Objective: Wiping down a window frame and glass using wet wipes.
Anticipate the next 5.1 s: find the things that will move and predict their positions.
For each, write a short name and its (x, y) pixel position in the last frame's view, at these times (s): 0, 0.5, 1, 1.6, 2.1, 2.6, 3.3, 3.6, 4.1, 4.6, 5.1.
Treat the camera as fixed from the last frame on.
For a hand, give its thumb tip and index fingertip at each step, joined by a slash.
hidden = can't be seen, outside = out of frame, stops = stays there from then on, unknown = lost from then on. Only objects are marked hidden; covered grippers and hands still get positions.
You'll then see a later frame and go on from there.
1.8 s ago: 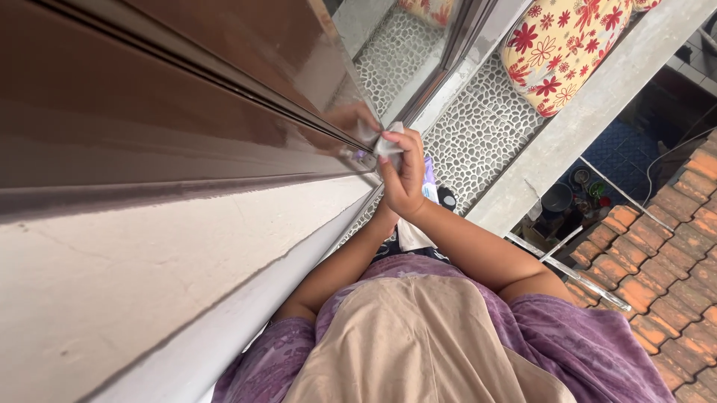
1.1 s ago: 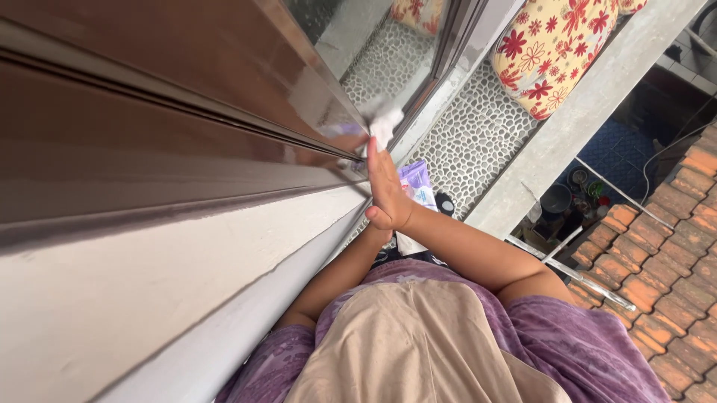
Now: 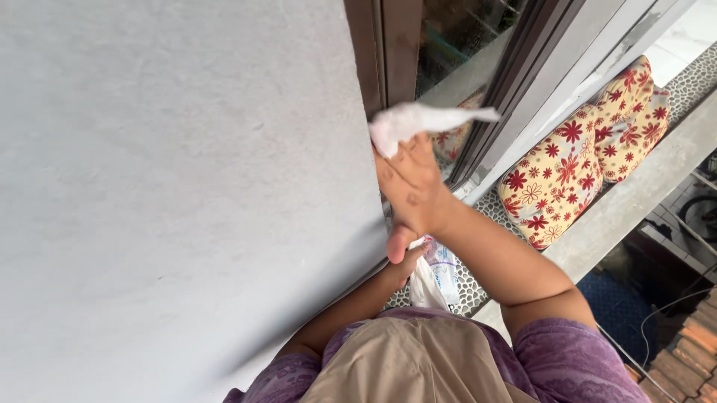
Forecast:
purple wet wipes pack: (441, 269) (434, 269) (423, 260) (425, 278) (425, 272) (426, 269) (410, 267) (408, 271) (420, 268) (420, 261) (422, 269)
crumpled white wet wipe: (417, 121) (421, 77) (394, 213) (453, 175) (403, 208) (399, 213) (429, 190) (439, 186) (455, 180) (450, 177) (465, 161)
large white wipe sheet: (423, 287) (418, 279) (416, 304) (414, 304) (411, 315) (410, 312) (413, 297) (414, 296) (413, 294) (413, 291) (410, 296)
left hand: (422, 239)/(423, 230) (420, 235)/(420, 229) (416, 253)/(415, 254) (416, 268)/(418, 269) (415, 267)/(415, 272) (415, 257)/(416, 263) (412, 258)/(416, 263) (412, 256)/(415, 260) (412, 258)/(414, 258) (410, 254)/(412, 250) (414, 260)/(416, 258)
right hand: (407, 260)/(366, 144) (388, 218)/(380, 104) (385, 253)/(388, 214) (438, 183)/(446, 161) (411, 223)/(401, 208) (409, 228)/(394, 213) (440, 194)/(429, 188) (438, 197)/(424, 190) (464, 187)/(444, 177) (492, 164)/(461, 154) (475, 162)/(450, 149)

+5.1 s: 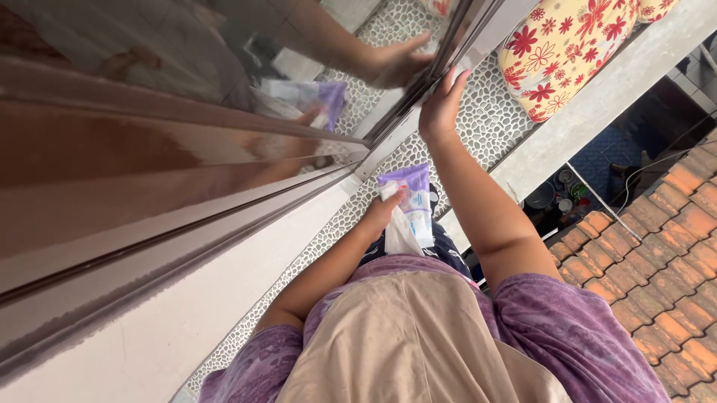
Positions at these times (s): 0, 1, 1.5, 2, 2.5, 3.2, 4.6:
purple wet wipes pack: (411, 199) (411, 221) (419, 189) (419, 202) (418, 177) (431, 164) (413, 134)
crumpled white wet wipe: (457, 72) (398, 126) (432, 97) (446, 93) (442, 130) (454, 130) hidden
large white wipe sheet: (399, 228) (400, 234) (403, 229) (404, 222) (406, 203) (416, 199) (421, 190)
left hand: (401, 192)/(405, 188) (407, 197)/(410, 200) (403, 193)/(398, 195) (406, 185)/(408, 183) (406, 163)/(413, 157) (405, 150)/(427, 138) (402, 149)/(422, 131)
right hand: (469, 73)/(440, 56) (437, 117)/(402, 113) (396, 157)/(412, 106) (416, 140)/(435, 84) (465, 106)/(473, 85) (455, 144)/(461, 127) (424, 165)/(424, 159)

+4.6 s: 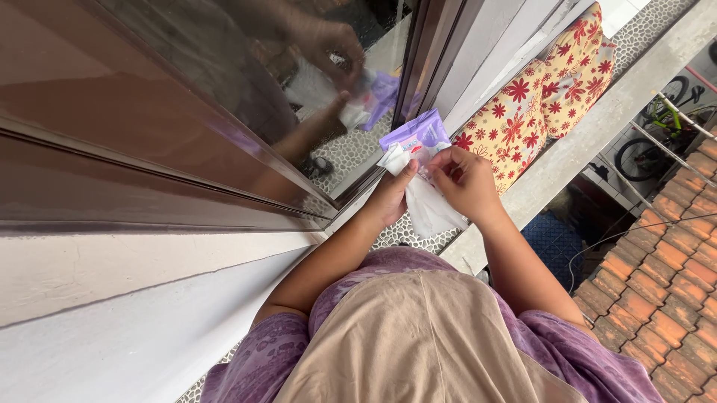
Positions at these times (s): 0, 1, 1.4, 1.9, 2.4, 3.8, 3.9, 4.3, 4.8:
purple wet wipes pack: (419, 151) (416, 156) (416, 156) (420, 181) (402, 171) (411, 195) (420, 211) (410, 205) (411, 204)
large white wipe sheet: (425, 199) (416, 169) (419, 174) (442, 166) (437, 178) (428, 94) (412, 97) (412, 70) (415, 60)
left hand: (411, 160)/(425, 151) (417, 166)/(429, 162) (412, 167)/(422, 156) (400, 164)/(418, 153) (389, 161)/(418, 150) (419, 183)/(415, 167) (416, 184)/(407, 163) (409, 187)/(405, 173) (412, 187)/(412, 171)
right hand: (431, 173)/(431, 168) (420, 193)/(427, 176) (425, 187)/(433, 183) (475, 145)/(471, 151) (483, 140)/(477, 140) (444, 143)/(451, 110) (377, 168)/(390, 112) (351, 171)/(376, 92) (349, 179)/(376, 88)

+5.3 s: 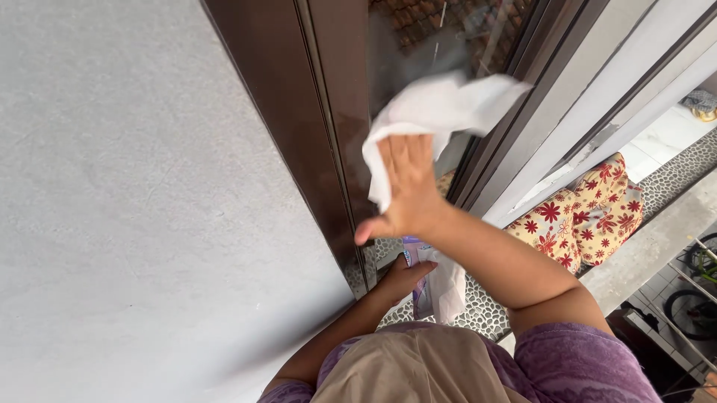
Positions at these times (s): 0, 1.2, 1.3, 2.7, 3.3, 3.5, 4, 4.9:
purple wet wipes pack: (430, 280) (430, 271) (431, 270) (426, 289) (422, 288) (422, 292) (415, 267) (413, 271)
large white wipe sheet: (432, 110) (475, 106) (473, 94) (381, 181) (368, 201) (386, 213) (508, 76) (473, 140)
left hand: (432, 265)/(434, 253) (427, 268)/(431, 257) (428, 268)/(431, 257) (420, 263)/(419, 250) (413, 262)/(414, 251) (413, 261)/(415, 253) (414, 263)/(416, 253) (410, 268)/(410, 256)
right hand: (367, 235)/(388, 134) (444, 133)/(463, 102) (436, 140)/(456, 98) (333, 283)/(332, 204) (343, 298)/(331, 224) (360, 274)/(363, 221) (440, 150)/(491, 64) (431, 190)/(451, 143)

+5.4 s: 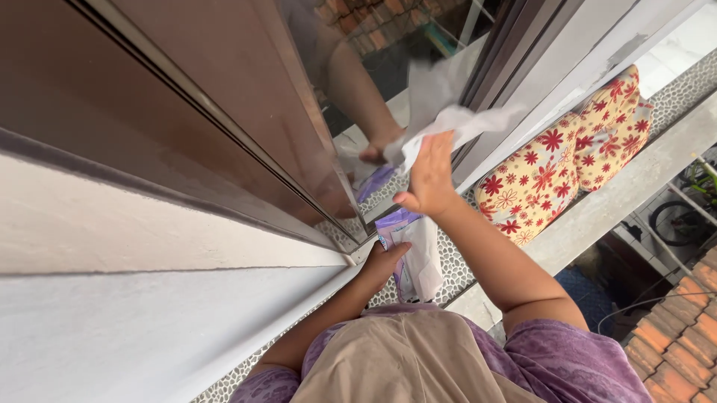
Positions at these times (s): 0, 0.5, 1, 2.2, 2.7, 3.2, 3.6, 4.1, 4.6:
purple wet wipes pack: (409, 252) (410, 255) (411, 265) (414, 279) (414, 268) (417, 282) (414, 258) stops
large white wipe sheet: (450, 127) (484, 83) (437, 164) (412, 183) (460, 130) (441, 141) (493, 114) (464, 127) (456, 147)
left hand: (408, 245)/(406, 235) (408, 254)/(409, 246) (414, 253)/(415, 245) (416, 259)/(417, 250) (416, 261)/(417, 254) (412, 257)/(411, 244) stops
right hand: (400, 200)/(428, 136) (434, 167)/(458, 95) (424, 180)/(444, 172) (387, 241)/(389, 200) (425, 212)/(434, 138) (419, 232)/(421, 147) (444, 170)/(466, 121) (451, 133)/(465, 127) (447, 147)/(453, 142)

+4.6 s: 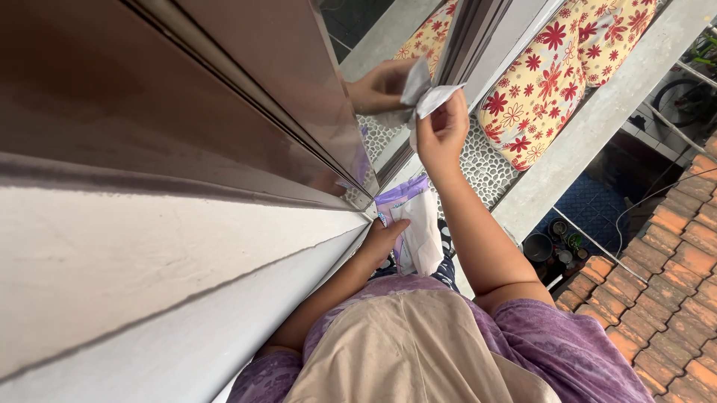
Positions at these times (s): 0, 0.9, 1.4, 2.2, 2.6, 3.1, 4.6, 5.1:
purple wet wipes pack: (409, 222) (408, 226) (410, 225) (412, 225) (415, 237) (414, 235) (411, 224) (407, 230)
large white wipe sheet: (432, 103) (413, 121) (413, 101) (476, 30) (410, 111) (388, 111) (390, 107) (405, 132)
right hand: (423, 104)/(428, 97) (406, 122)/(406, 129) (399, 117)/(400, 116) (389, 151)/(412, 63) (358, 202)/(365, 137) (359, 172)/(367, 121) (392, 112)/(393, 113) (405, 141)/(411, 138)

